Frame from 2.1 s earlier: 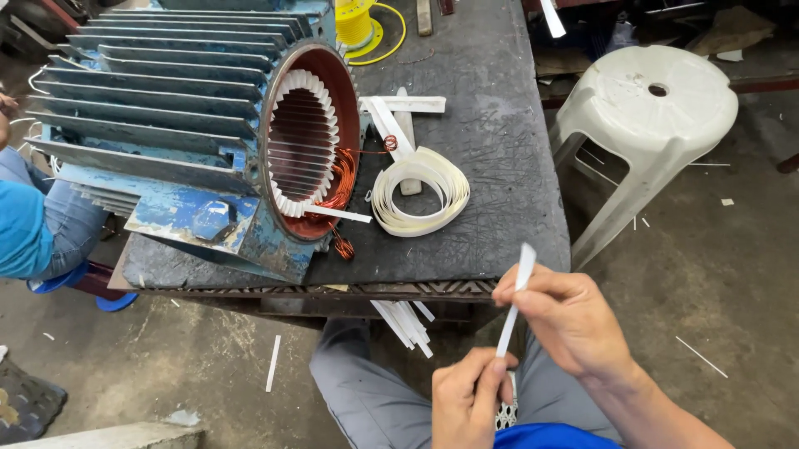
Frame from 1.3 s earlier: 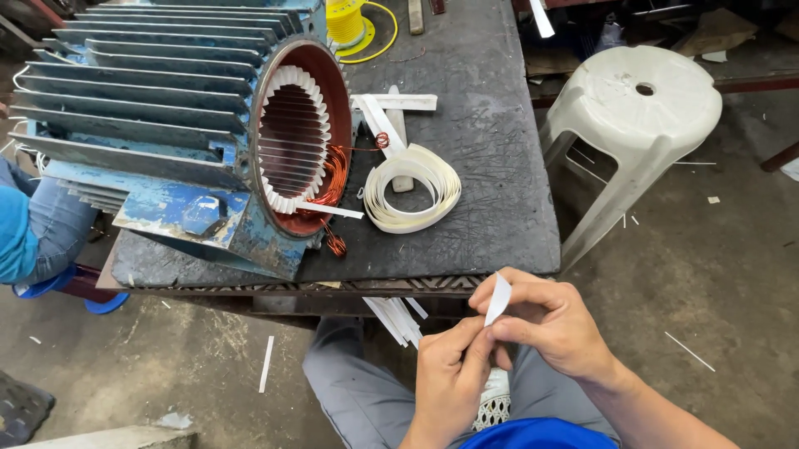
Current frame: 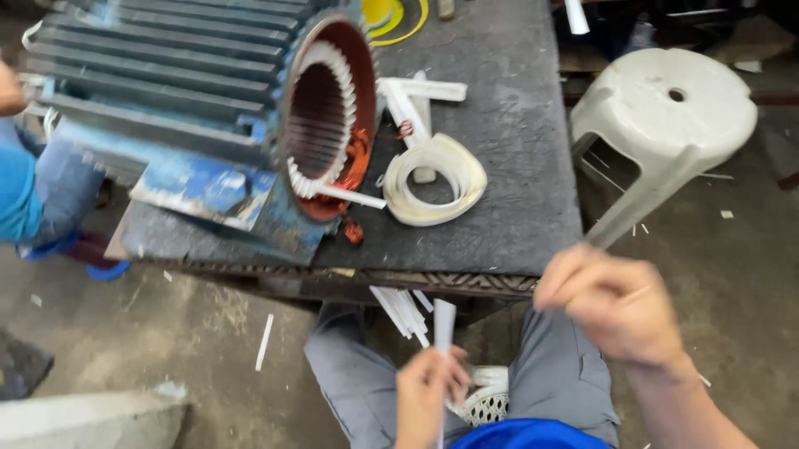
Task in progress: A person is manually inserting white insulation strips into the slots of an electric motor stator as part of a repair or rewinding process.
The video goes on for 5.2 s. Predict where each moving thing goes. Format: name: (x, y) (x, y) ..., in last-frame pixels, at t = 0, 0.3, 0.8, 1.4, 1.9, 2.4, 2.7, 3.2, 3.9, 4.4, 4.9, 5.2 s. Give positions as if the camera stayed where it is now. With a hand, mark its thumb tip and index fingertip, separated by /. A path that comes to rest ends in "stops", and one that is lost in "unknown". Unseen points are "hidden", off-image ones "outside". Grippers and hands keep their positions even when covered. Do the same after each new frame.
white insulation strip: hidden hidden hidden (442, 160) (503, 89) (450, 332) (477, 316) (504, 370) (500, 343) (499, 351) (462, 324) (408, 393)
left hand: (444, 353)/(459, 357) (352, 280)/(360, 290) (348, 272)/(351, 266) (363, 293)/(345, 286) (406, 344)/(409, 342) (450, 315)/(475, 318) (486, 328)/(509, 325) (493, 367)/(533, 360) (518, 355)/(511, 329) (525, 357)/(517, 325) (516, 355)/(500, 348) (524, 363)/(516, 335)
right hand: (565, 304)/(562, 309) (480, 355)/(474, 361) (505, 321)/(495, 320) (449, 204)/(454, 203) (545, 150)/(547, 149) (501, 387)/(503, 388) (531, 350)/(511, 333) (514, 338)/(506, 345) (528, 347)/(511, 312) (525, 357)/(511, 333) (516, 345)/(510, 326) (518, 334)/(513, 309)

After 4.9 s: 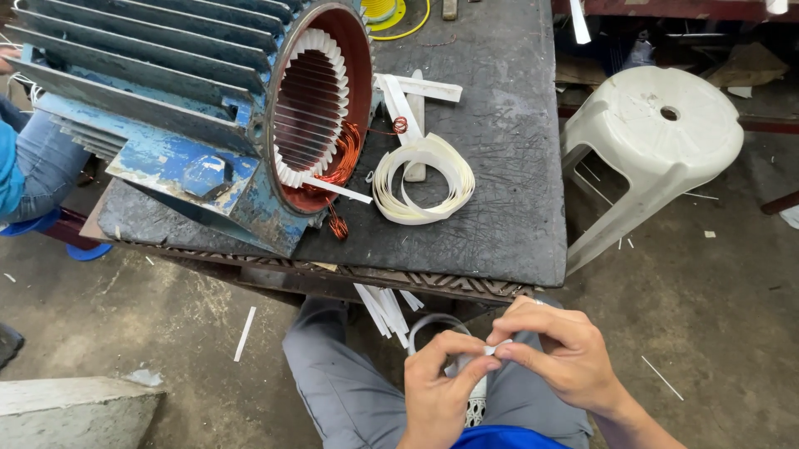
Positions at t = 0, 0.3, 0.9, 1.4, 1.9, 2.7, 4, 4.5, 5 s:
white insulation strip: (447, 324) (388, 390) (395, 391) (396, 407) (402, 405) (399, 407) (465, 252) (513, 245) (478, 250)
left hand: (498, 359)/(483, 351) (506, 367)/(500, 339) (475, 344)/(484, 350) (481, 349)/(483, 369) (484, 361)/(496, 368) (486, 368)/(494, 377) (492, 326)/(502, 324) (496, 349)/(502, 349) (486, 326)/(504, 330)
right hand: (499, 349)/(494, 330) (502, 338)/(499, 312) (478, 354)/(473, 329) (486, 336)/(483, 344) (493, 333)/(487, 335) (495, 352)/(494, 353) (510, 320)/(502, 315) (525, 308)/(519, 315) (501, 323)/(478, 305)

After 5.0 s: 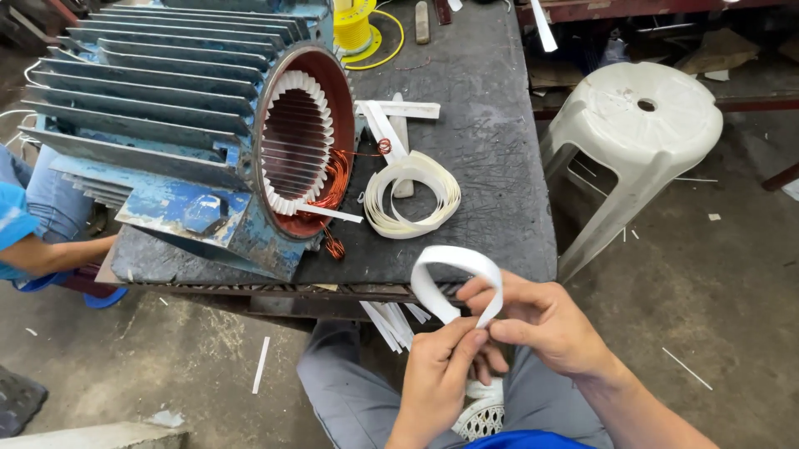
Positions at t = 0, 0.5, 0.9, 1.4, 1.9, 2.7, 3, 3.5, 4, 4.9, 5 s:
white insulation strip: (467, 258) (496, 282) (497, 307) (486, 253) (492, 258) (486, 276) (496, 266) (477, 276) (490, 280) (490, 288) (494, 293)
left hand: (482, 331)/(501, 333) (486, 339)/(502, 343) (473, 359)/(477, 350) (489, 318)/(507, 339) (491, 319)/(507, 337) (489, 317)/(510, 321) (491, 324)/(503, 345) (485, 328)/(496, 335) (481, 328)/(488, 354) (499, 327)/(499, 335) (490, 319)/(499, 340)
right hand: (494, 326)/(472, 311) (496, 315)/(484, 314) (485, 315)/(482, 322) (488, 309)/(472, 303) (490, 300)/(478, 307) (489, 316)/(467, 307) (494, 310)/(478, 310) (479, 309)/(462, 315) (486, 308)/(467, 312) (489, 301)/(475, 308) (493, 305)/(472, 308)

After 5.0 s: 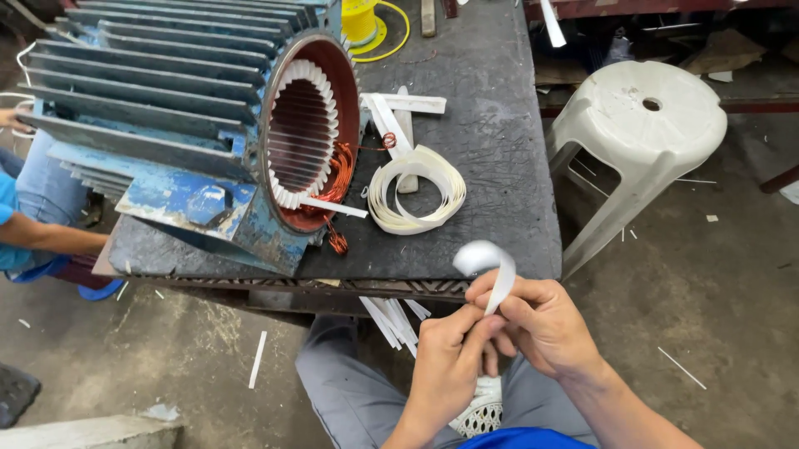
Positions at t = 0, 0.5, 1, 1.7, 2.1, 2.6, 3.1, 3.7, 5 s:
white insulation strip: (501, 289) (498, 285) (487, 322) (485, 323) (490, 328) (485, 341) (402, 409) hidden hidden
left hand: (497, 316)/(505, 336) (498, 321)/(506, 350) (492, 347)/(502, 358) (483, 342)/(497, 344) (487, 346)/(498, 356) (484, 363)/(500, 371) (383, 347)/(397, 347) (354, 312)/(354, 308) (412, 360)/(418, 359)
right hand: (500, 301)/(477, 304) (498, 296)/(484, 304) (496, 296)/(486, 300) (493, 302)/(480, 305) (497, 313)/(484, 318) (491, 307)/(487, 306) (477, 357)/(472, 359) (393, 308)/(395, 289) (455, 209)/(459, 206)

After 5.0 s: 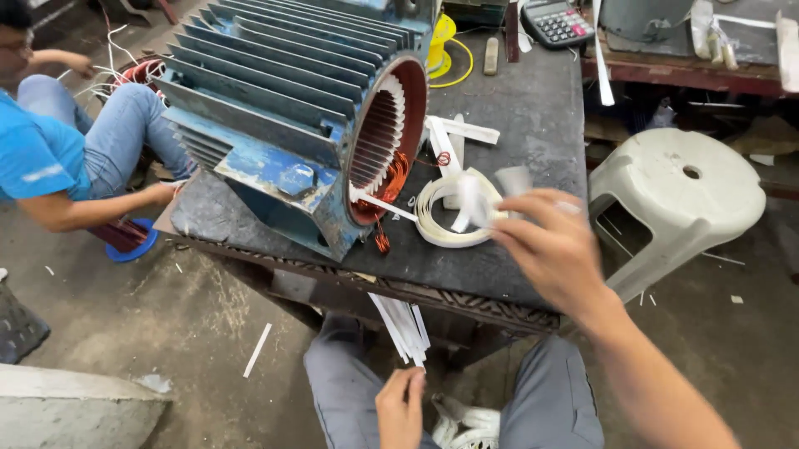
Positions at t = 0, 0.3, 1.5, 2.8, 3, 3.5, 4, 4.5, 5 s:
white insulation strip: (484, 200) (474, 347) (508, 405) (420, 417) (513, 341) (419, 405) (507, 360) (506, 361) (421, 437)
left hand: (418, 376)/(424, 376) (478, 383)/(497, 364) (518, 360)/(534, 402) (507, 354)/(518, 368) (507, 353)/(517, 368) (511, 360)/(519, 378) (508, 369)/(521, 378) (502, 374)/(519, 377) (511, 377)/(523, 380)
right hand: (496, 233)/(500, 232) (479, 411)/(474, 408) (527, 344)/(511, 338) (509, 347)/(494, 334) (509, 349)/(498, 344) (511, 348)/(497, 348) (512, 342)/(508, 343) (544, 338)/(529, 331) (524, 352)/(518, 349)

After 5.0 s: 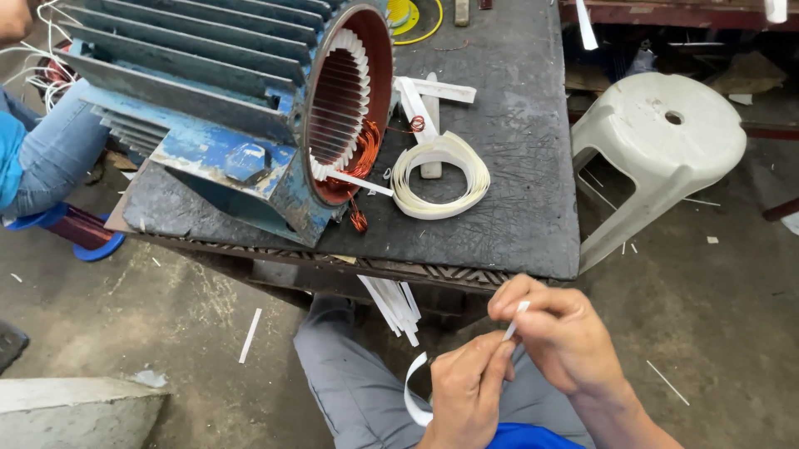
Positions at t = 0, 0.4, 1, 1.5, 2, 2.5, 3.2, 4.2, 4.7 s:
white insulation strip: (419, 414) (368, 327) (460, 261) (457, 262) (464, 267) (498, 240) (500, 263) (421, 257) (411, 261)
left hand: (507, 345)/(519, 347) (474, 339)/(488, 320) (513, 326)/(514, 306) (497, 312)/(507, 332) (505, 325)/(510, 345) (497, 349)/(505, 359) (518, 318)/(513, 366) (452, 321)/(464, 348) (434, 322)/(447, 342)
right hand: (519, 318)/(512, 316) (543, 314)/(529, 347) (503, 326)/(499, 336) (528, 311)/(510, 296) (515, 309)/(508, 309) (518, 305)/(520, 311) (523, 311)/(506, 308) (446, 314)/(447, 325) (433, 311)/(422, 316)

